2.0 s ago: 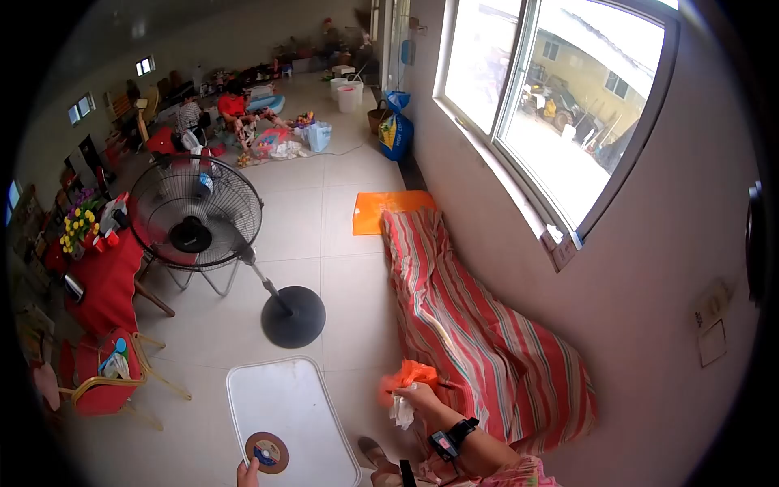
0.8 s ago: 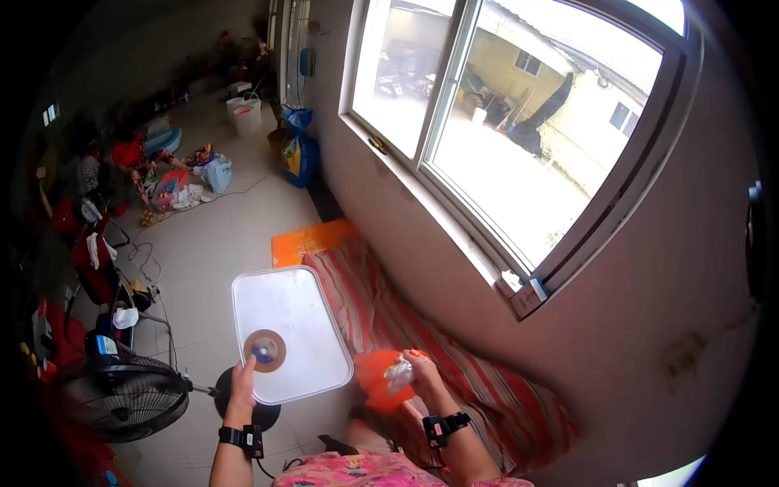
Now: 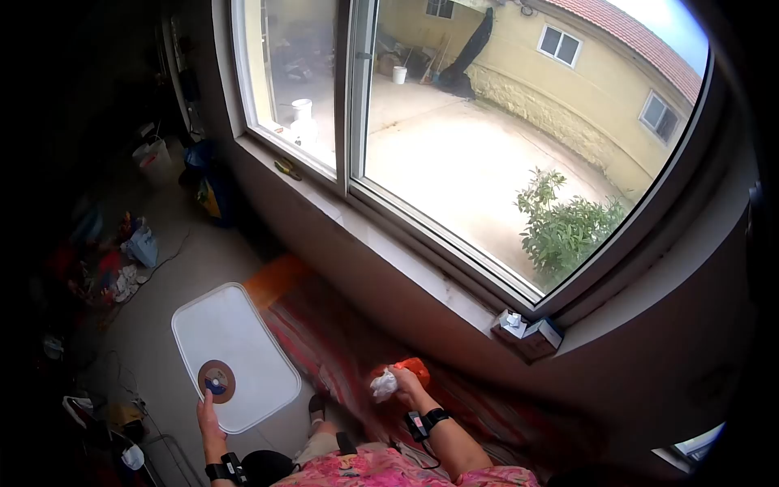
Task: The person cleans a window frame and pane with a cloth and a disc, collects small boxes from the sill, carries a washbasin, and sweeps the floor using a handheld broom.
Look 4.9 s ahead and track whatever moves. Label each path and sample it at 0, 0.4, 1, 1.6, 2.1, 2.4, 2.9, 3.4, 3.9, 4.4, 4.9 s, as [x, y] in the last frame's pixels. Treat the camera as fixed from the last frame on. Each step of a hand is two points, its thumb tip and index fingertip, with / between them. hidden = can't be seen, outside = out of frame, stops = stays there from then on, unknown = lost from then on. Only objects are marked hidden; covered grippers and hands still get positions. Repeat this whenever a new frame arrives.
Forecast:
white rectangular tray: [235, 356] [240, 293] [259, 275] [281, 258] [279, 249] [278, 253] [278, 260] [269, 266] [299, 266] [339, 273] [343, 265]
brown disc with blue label: [217, 381] [217, 310] [235, 285] [256, 266] [254, 262] [253, 265] [252, 273] [245, 280] [272, 276] [313, 280] [329, 284]
orange plastic bag: [407, 373] [387, 360] [353, 383] [351, 375] stops
crumpled white cloth: [383, 386] [375, 379] [368, 391] [467, 380] [496, 359] [487, 353] [478, 346] [476, 343] [463, 354] [406, 349] [381, 330]
left hand: [206, 390]/[211, 387] [206, 314]/[210, 316] [224, 284]/[229, 288] [243, 265]/[250, 268] [242, 263]/[248, 267] [241, 267]/[246, 272] [241, 275]/[245, 280] [233, 283]/[236, 286] [260, 276]/[265, 277] [301, 281]/[306, 281] [317, 288]/[322, 288]
right hand: [388, 366]/[383, 370] [379, 362]/[377, 364] [365, 377]/[375, 374] [491, 363]/[493, 369] [516, 339]/[521, 351] [510, 336]/[516, 348] [492, 325]/[516, 345] [491, 326]/[513, 342] [473, 331]/[496, 341] [407, 323]/[409, 327] [379, 303]/[380, 312]

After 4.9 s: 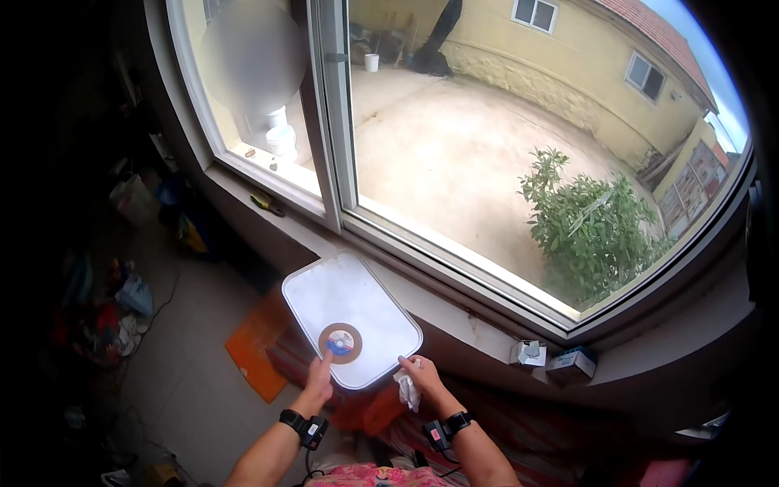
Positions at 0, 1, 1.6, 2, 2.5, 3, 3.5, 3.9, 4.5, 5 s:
white rectangular tray: [352, 320] [265, 340] [176, 344] [203, 320] [359, 429] outside outside [553, 481] [548, 476] [556, 476]
brown disc with blue label: [340, 343] [261, 367] [176, 373] [192, 344] [319, 406] outside [512, 481] [552, 463] [550, 460] [560, 460]
crumpled white cloth: [407, 388] [462, 414] [417, 434] outside outside outside outside outside outside outside
left hand: [327, 351]/[333, 348] [256, 378]/[265, 374] [178, 389]/[186, 384] [188, 349]/[198, 347] [296, 402]/[315, 400] outside [524, 481]/[522, 481] [473, 408]/[471, 408] [480, 387]/[473, 373] [515, 366]/[523, 338]
right hand: [401, 360]/[402, 367] [457, 386]/[456, 392] [415, 408]/[416, 412] [423, 472]/[424, 474] outside outside outside outside outside/[507, 482] [520, 485]/[517, 486]

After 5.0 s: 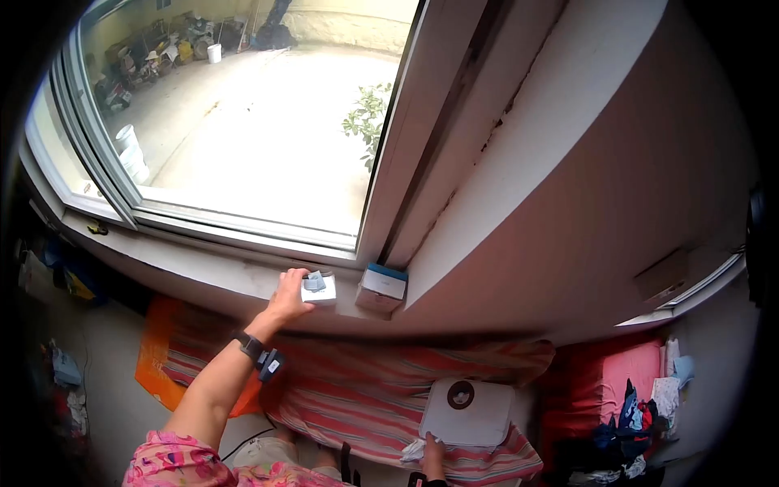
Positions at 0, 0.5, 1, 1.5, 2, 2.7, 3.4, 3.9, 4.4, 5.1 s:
white rectangular tray: [469, 413] [486, 411] [486, 411] [486, 411] [486, 411] [486, 411] [486, 411] hidden hidden hidden
crumpled white cloth: [414, 449] [382, 329] [423, 323] [372, 358] outside outside hidden hidden hidden hidden
small open white box: [318, 287] [284, 295] [285, 296] [288, 295] [299, 311] [459, 431] outside outside hidden hidden
small blue and white box: [382, 289] [382, 289] [372, 291] [358, 341] [441, 470] outside outside hidden hidden hidden
left hand: [312, 305]/[307, 272] [280, 312]/[274, 285] [278, 312]/[273, 286] [281, 314]/[278, 282] [289, 325]/[292, 300] [451, 441]/[457, 421] outside outside unknown
right hand: [427, 433]/[426, 434] [380, 317]/[393, 292] [384, 302]/[390, 278] [377, 358]/[379, 330] outside/[475, 474] outside outside unknown

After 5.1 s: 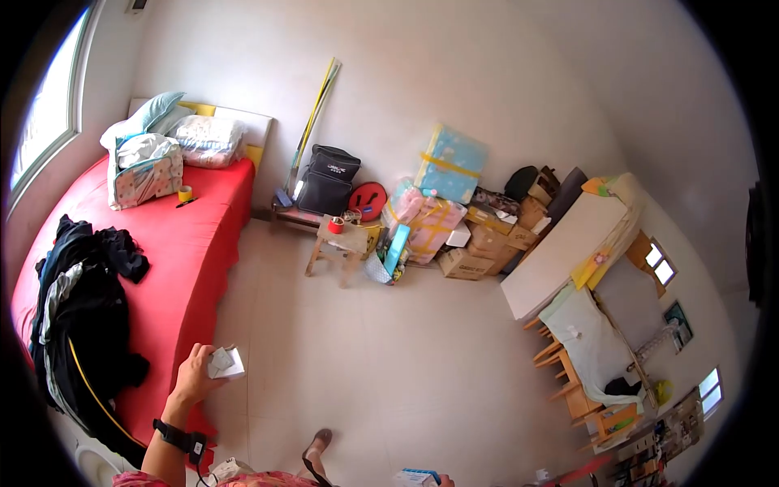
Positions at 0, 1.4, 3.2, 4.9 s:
small open white box: [225, 363] [352, 230] hidden hidden
small blue and white box: [419, 477] [375, 223] hidden hidden
left hand: [226, 382]/[214, 354] [355, 236]/[347, 228] unknown
right hand: outside/[435, 476] [382, 225]/[376, 219] unknown

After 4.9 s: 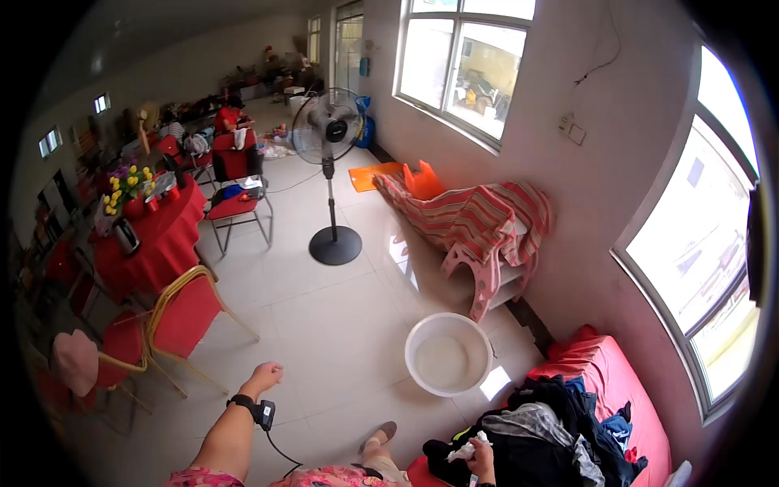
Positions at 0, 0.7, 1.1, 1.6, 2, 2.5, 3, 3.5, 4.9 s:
crumpled white cloth: [467, 448] [480, 411] [481, 397] [481, 388] [483, 385] [478, 365] [476, 326] [464, 262] [420, 174]
round white washbasin: [448, 354] [448, 354] [448, 354] [449, 350] [447, 350] [441, 332] [427, 301] [416, 240] [386, 171]
left hand: [279, 374]/[280, 371] [388, 326]/[386, 327] [410, 328]/[405, 324] [414, 334]/[407, 331] [413, 334]/[405, 332] [405, 322]/[398, 317] [384, 291]/[375, 289] [374, 227]/[363, 228] [361, 165]/[354, 168]
right hand: [466, 444]/[467, 442] [480, 405]/[484, 405] [482, 392]/[487, 393] [478, 387]/[483, 387] [479, 384]/[481, 385] [477, 364]/[479, 364] [474, 324]/[478, 323] [464, 258]/[466, 258] [419, 173]/[420, 174]

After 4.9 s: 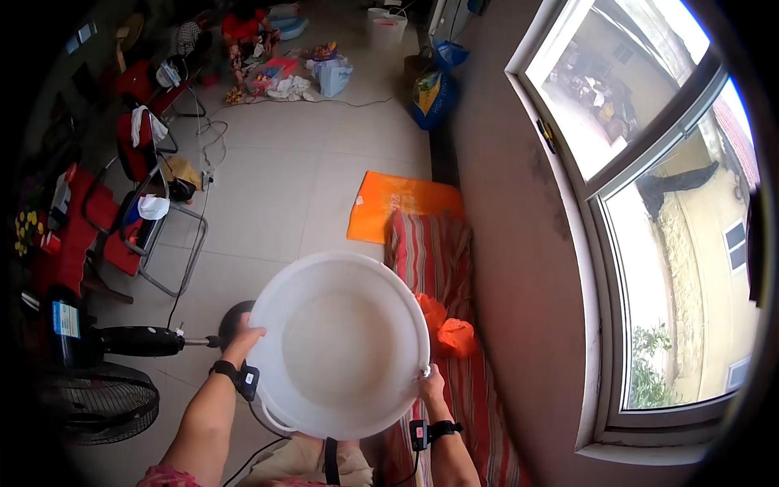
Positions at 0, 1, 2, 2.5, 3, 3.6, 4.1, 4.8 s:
crumpled white cloth: [422, 373] [386, 275] [402, 313] [466, 420] outside outside outside outside
round white washbasin: [337, 346] [326, 260] [330, 265] [330, 265] [330, 265] hidden hidden hidden
left hand: [264, 333]/[256, 316] [275, 252]/[271, 249] [281, 273]/[279, 270] [273, 231]/[277, 231] [351, 213]/[353, 216] [502, 385]/[502, 382] [499, 465]/[501, 460] outside
right hand: [421, 371]/[425, 368] [387, 270]/[390, 266] [398, 307]/[396, 305] [468, 415]/[471, 411] outside outside outside outside

